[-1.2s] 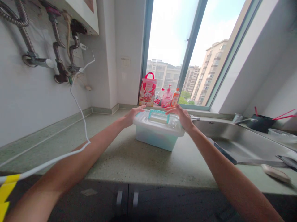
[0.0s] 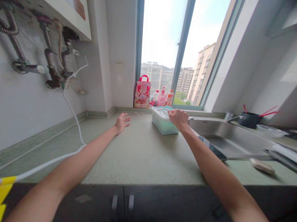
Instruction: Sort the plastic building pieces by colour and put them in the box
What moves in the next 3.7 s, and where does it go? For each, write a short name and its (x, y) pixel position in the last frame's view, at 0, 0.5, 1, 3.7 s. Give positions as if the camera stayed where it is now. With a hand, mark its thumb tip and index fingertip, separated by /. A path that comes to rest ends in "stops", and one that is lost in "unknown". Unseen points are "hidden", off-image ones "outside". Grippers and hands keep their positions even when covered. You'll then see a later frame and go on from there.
mint green plastic box: (164, 123) (175, 122) (176, 121) (141, 135)
white lid with teal handle: (163, 113) (175, 111) (175, 112) (140, 121)
left hand: (123, 113)/(128, 114) (131, 115)/(134, 118) (139, 130)/(139, 129) (128, 121)/(131, 120)
right hand: (170, 111)/(170, 116) (180, 114)/(179, 115) (180, 113)/(179, 115) (153, 125)/(146, 122)

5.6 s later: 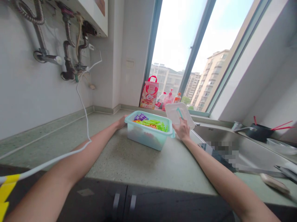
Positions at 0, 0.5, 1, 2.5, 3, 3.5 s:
right hand: (173, 121)/(180, 116) (170, 119)/(175, 117) (169, 124)/(170, 118) unknown

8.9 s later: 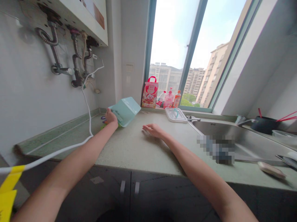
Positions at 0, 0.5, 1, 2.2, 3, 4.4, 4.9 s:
mint green plastic box: hidden hidden hidden (144, 106) (152, 101) (184, 124) (185, 125)
right hand: (143, 127)/(142, 131) (143, 127)/(143, 120) (142, 126)/(144, 116) (148, 119)/(156, 105) (155, 119)/(157, 105) (162, 113)/(159, 109) (163, 118)/(165, 118)

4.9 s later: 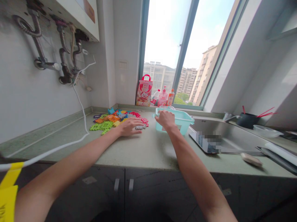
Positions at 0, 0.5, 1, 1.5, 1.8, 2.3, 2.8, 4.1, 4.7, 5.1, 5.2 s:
grey building piece: hidden hidden hidden hidden hidden (136, 123) (135, 125) (134, 130) (134, 133) stops
left hand: (141, 132)/(144, 127) (137, 129)/(139, 129) (136, 128)/(138, 123) (135, 127)/(136, 121) (134, 125)/(134, 121) (132, 124)/(129, 122) (133, 127)/(130, 124) (133, 127)/(136, 127) (135, 128)/(134, 127) stops
right hand: (157, 116)/(159, 115) (161, 117)/(160, 112) (145, 121)/(140, 113) (140, 129)/(137, 125) (140, 128)/(137, 126) (139, 129)/(136, 126) (139, 128)/(137, 124) (139, 129)/(137, 127) (138, 130)/(136, 128) (137, 127)/(136, 123) (137, 126)/(137, 122)

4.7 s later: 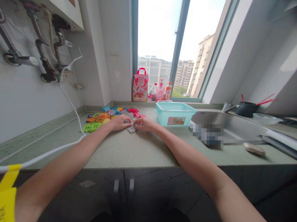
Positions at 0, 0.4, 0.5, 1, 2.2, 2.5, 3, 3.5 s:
left hand: (132, 125)/(131, 125) (132, 126)/(131, 125) (132, 126)/(130, 125) (130, 124)/(129, 123) (127, 121)/(121, 114) (126, 119)/(121, 115) (126, 116)/(124, 114) (119, 113)/(116, 111)
right hand: (135, 127)/(133, 125) (134, 124)/(133, 120) (135, 123)/(134, 119) (141, 117)/(140, 113) unknown

